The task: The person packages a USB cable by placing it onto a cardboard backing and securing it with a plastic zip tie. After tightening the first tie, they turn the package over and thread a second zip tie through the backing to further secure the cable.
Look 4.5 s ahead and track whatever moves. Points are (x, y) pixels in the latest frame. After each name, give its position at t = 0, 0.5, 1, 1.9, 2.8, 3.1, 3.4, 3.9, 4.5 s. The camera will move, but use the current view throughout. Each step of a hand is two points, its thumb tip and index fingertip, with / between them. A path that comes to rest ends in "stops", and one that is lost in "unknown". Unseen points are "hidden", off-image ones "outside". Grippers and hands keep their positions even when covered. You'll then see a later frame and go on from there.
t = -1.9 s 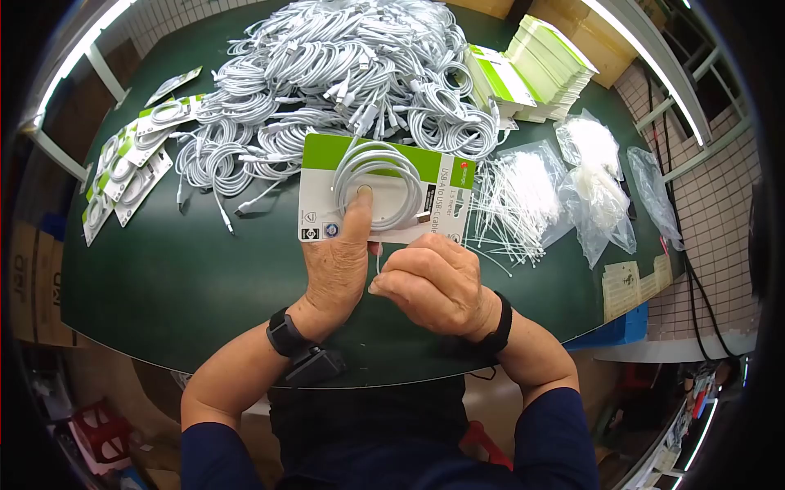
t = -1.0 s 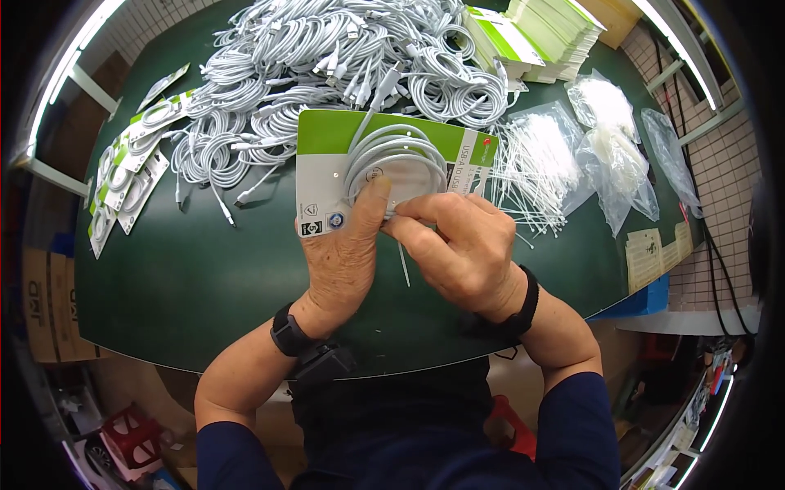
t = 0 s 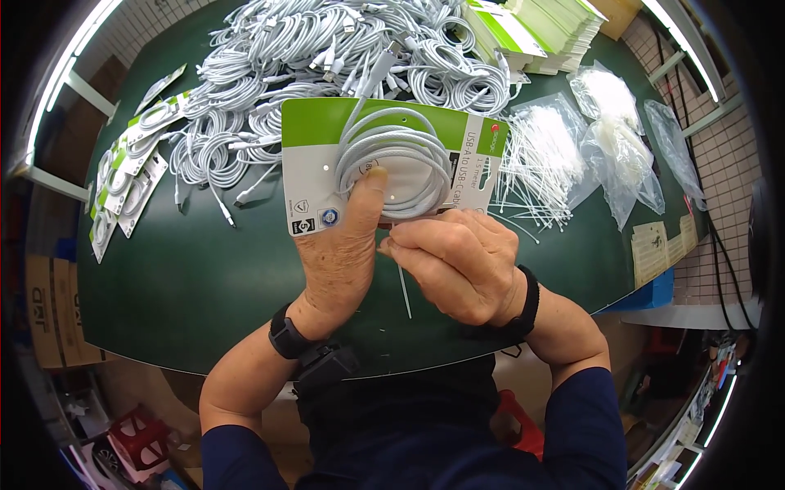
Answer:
green and white backing card: (390, 164) (392, 166) (394, 166) (402, 173) (394, 168) (395, 170) (403, 176) (411, 181) (421, 183)
coiled white USB cable: (392, 165) (388, 167) (392, 170) (409, 171) (402, 171) (403, 172) (416, 171) (412, 177) (411, 185)
white zip tie: (401, 277) (392, 280) (392, 280) (417, 197) (403, 243) (401, 246) (408, 242) (405, 245) (406, 227)
left hand: (376, 172)/(356, 144) (374, 173)/(358, 150) (376, 174)/(358, 151) (395, 180)/(393, 182) (391, 181)/(386, 174) (392, 185)/(389, 179) (399, 203)/(411, 188) (396, 196)/(403, 188) (398, 188)/(386, 166)
right hand: (407, 254)/(399, 240) (398, 266)/(387, 258) (396, 274)/(392, 257) (435, 214)/(410, 204) (433, 236)/(415, 236) (429, 233)/(412, 235) (419, 222)/(413, 217) (421, 227)/(411, 220) (491, 140)/(485, 130)

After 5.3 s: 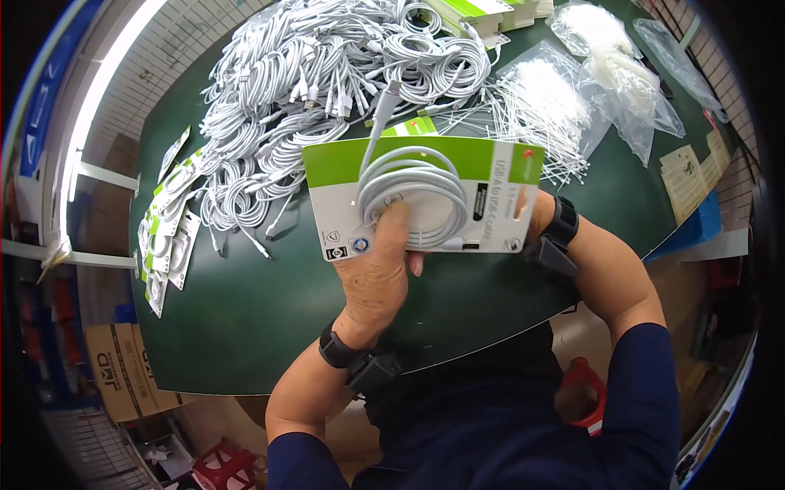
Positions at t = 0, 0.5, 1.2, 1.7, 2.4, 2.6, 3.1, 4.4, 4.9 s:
green and white backing card: (420, 197) (429, 186) (416, 193) (402, 158) (416, 204) (413, 202) (403, 221) (406, 217) (410, 217)
coiled white USB cable: (412, 198) (419, 187) (410, 203) (391, 156) (411, 208) (411, 207) (403, 224) (390, 223) (393, 225)
left hand: (400, 199)/(383, 177) (417, 200)/(397, 170) (411, 214)/(395, 185) (355, 175)/(336, 154) (395, 217)/(403, 171) (388, 214)/(397, 168) (392, 216)/(385, 205) (368, 228)/(366, 226) (367, 232)/(365, 227)
right hand: (467, 223)/(439, 199) (451, 213)/(424, 174) (430, 160)/(438, 165) (442, 133)/(433, 120) (425, 190)/(414, 169) (423, 188)/(416, 173) (423, 196)/(420, 182) (441, 168)/(434, 148) (501, 151)/(489, 140)

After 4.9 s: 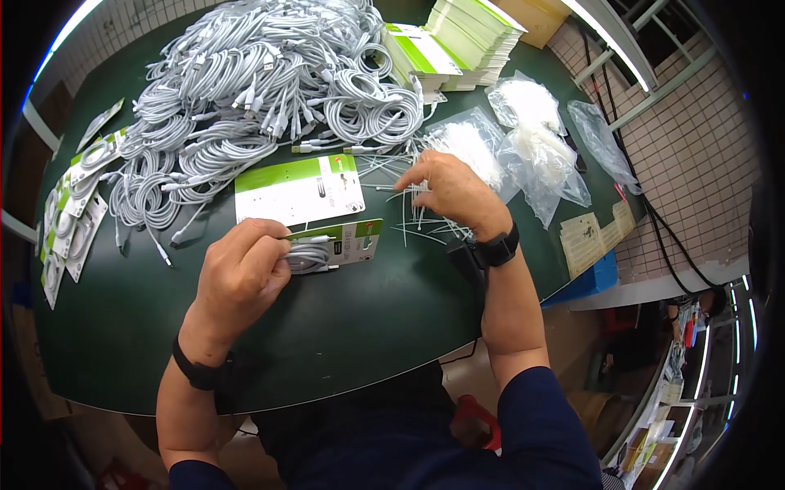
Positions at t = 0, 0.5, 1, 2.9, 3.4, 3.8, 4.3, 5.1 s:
green and white backing card: (323, 249) (325, 249) (357, 270) (360, 273) (360, 277) (366, 276) stops
coiled white USB cable: (304, 254) (307, 255) (339, 274) (343, 278) (344, 283) (351, 279) stops
white zip tie: (307, 228) (312, 226) (346, 238) (348, 242) (346, 246) (351, 246) (350, 249) hidden
white zip tie: hidden hidden (404, 162) (363, 216) (358, 194) (360, 206) (341, 221) (333, 258)
left hand: (277, 256)/(278, 252) (278, 254)/(281, 251) (305, 272)/(313, 269) (315, 278)/(319, 277) (316, 281)/(319, 280) (322, 282)/(327, 273) stops
right hand: (413, 199)/(404, 187) (390, 193)/(390, 190) (406, 163)/(403, 148) (351, 185)/(348, 196) (351, 188)/(348, 189) (352, 185)/(347, 183) (336, 202)/(336, 204) (328, 237)/(331, 240)

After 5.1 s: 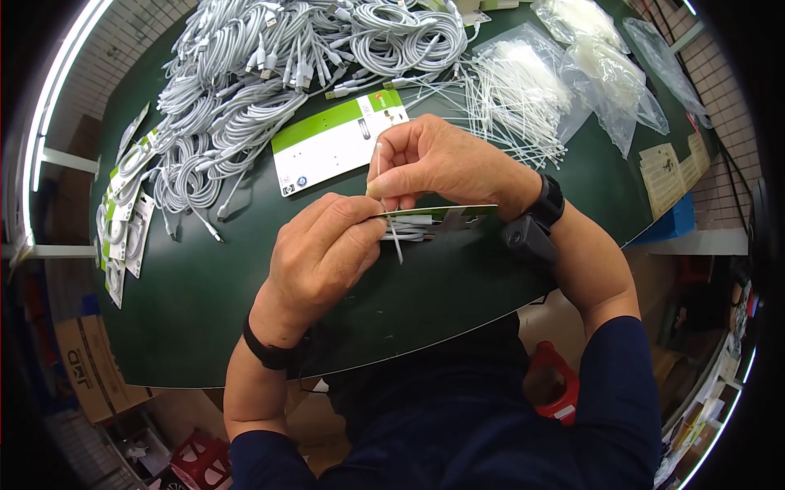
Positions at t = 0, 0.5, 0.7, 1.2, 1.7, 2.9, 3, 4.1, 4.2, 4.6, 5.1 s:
green and white backing card: (422, 220) (419, 221) (426, 221) (402, 216) (384, 221) (396, 242) (397, 243) (397, 241) (396, 241) (394, 238) (384, 234)
coiled white USB cable: (404, 228) (400, 228) (407, 229) (388, 226) (375, 222) (393, 239) (394, 240) (395, 238) (394, 239) (391, 238) (380, 236)
white zip tie: (384, 206) (391, 230) (394, 221) (383, 187) (368, 164) (363, 189) (363, 187) (371, 180) (363, 168) (385, 210) (375, 215)
left hand: (372, 234)/(377, 221) (371, 228)/(373, 225) (372, 228)/(374, 226) (358, 222)/(359, 216) (347, 215)/(350, 197) (368, 225)/(368, 206) (369, 226)/(368, 207) (368, 227)/(370, 210) (368, 225)/(368, 209) (370, 221)/(373, 206) (362, 217)/(368, 204)
right hand: (374, 183)/(379, 185) (376, 190)/(381, 200) (380, 199)/(381, 204) (394, 155)/(382, 143) (397, 207)/(382, 176) (371, 184)/(368, 181) (371, 182)/(368, 179) (368, 169)/(371, 160) (368, 174)/(366, 164) (388, 207)/(358, 206) (400, 240)/(367, 236)

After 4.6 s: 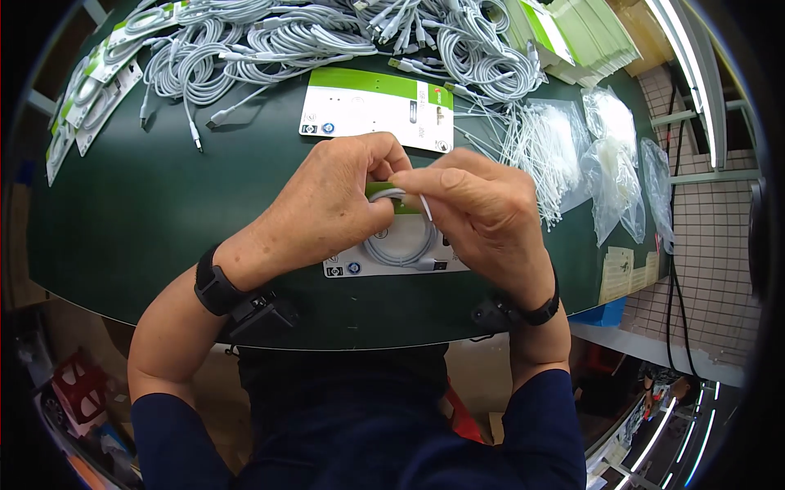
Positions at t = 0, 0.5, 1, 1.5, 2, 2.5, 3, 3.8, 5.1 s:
green and white backing card: (402, 229) (398, 222) (389, 218) (384, 218) (384, 218) (394, 227) (410, 209) (319, 139) (383, 219)
coiled white USB cable: (399, 228) (393, 222) (387, 216) (384, 219) (383, 220) (386, 227) (387, 211) (296, 141) (369, 215)
white zip tie: (423, 200) (413, 200) (406, 194) (409, 196) (407, 194) (396, 198) hidden hidden hidden
left hand: (385, 202)/(394, 188) (383, 195)/(394, 185) (368, 192)/(382, 180) (364, 193)/(379, 180) (363, 195)/(378, 182) (373, 197)/(383, 187) (353, 185)/(373, 172) (302, 113)/(298, 101) (338, 203)/(376, 181)
right hand: (422, 198)/(401, 183) (422, 235)/(400, 218) (420, 216)/(412, 220) (416, 209)/(428, 214) (409, 209)/(418, 210) (412, 228)/(401, 223) (504, 120)/(504, 111) (331, 157)/(344, 133) (382, 149)/(384, 143)

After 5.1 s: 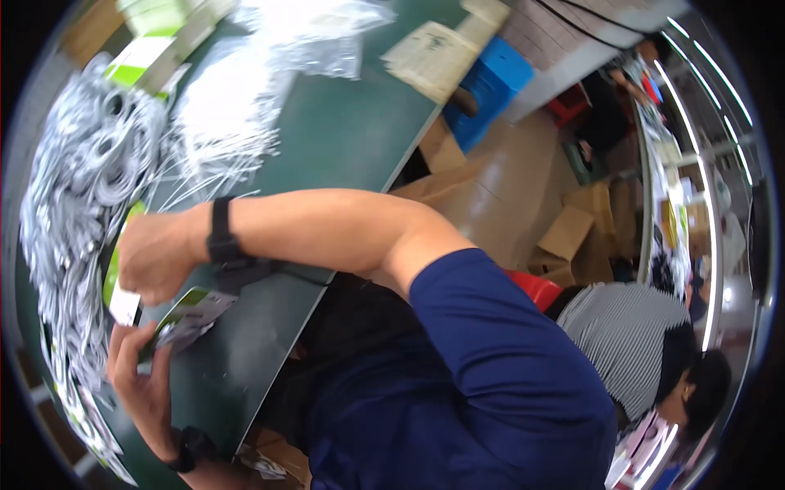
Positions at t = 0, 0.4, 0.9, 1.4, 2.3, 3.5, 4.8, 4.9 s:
green and white backing card: (184, 322) (176, 320) (125, 302) (132, 289) (128, 281) (117, 266) (137, 298) (140, 299)
coiled white USB cable: (175, 333) (170, 331) (135, 328) (143, 306) (137, 296) (126, 285) (145, 299) (147, 299)
left hand: (161, 350)/(149, 324) (154, 346)/(142, 332) (120, 331)/(103, 318) (130, 323)/(115, 303) (138, 307)/(105, 295) (124, 309)/(107, 289) (131, 305)/(109, 289) (134, 304)/(117, 292)
right hand: (148, 292)/(149, 283) (121, 230)/(121, 235) (99, 265)/(95, 229) (130, 287)/(125, 275) (128, 275)/(122, 257) (121, 273)/(111, 238) (152, 290)/(132, 269) (153, 292)/(134, 271)

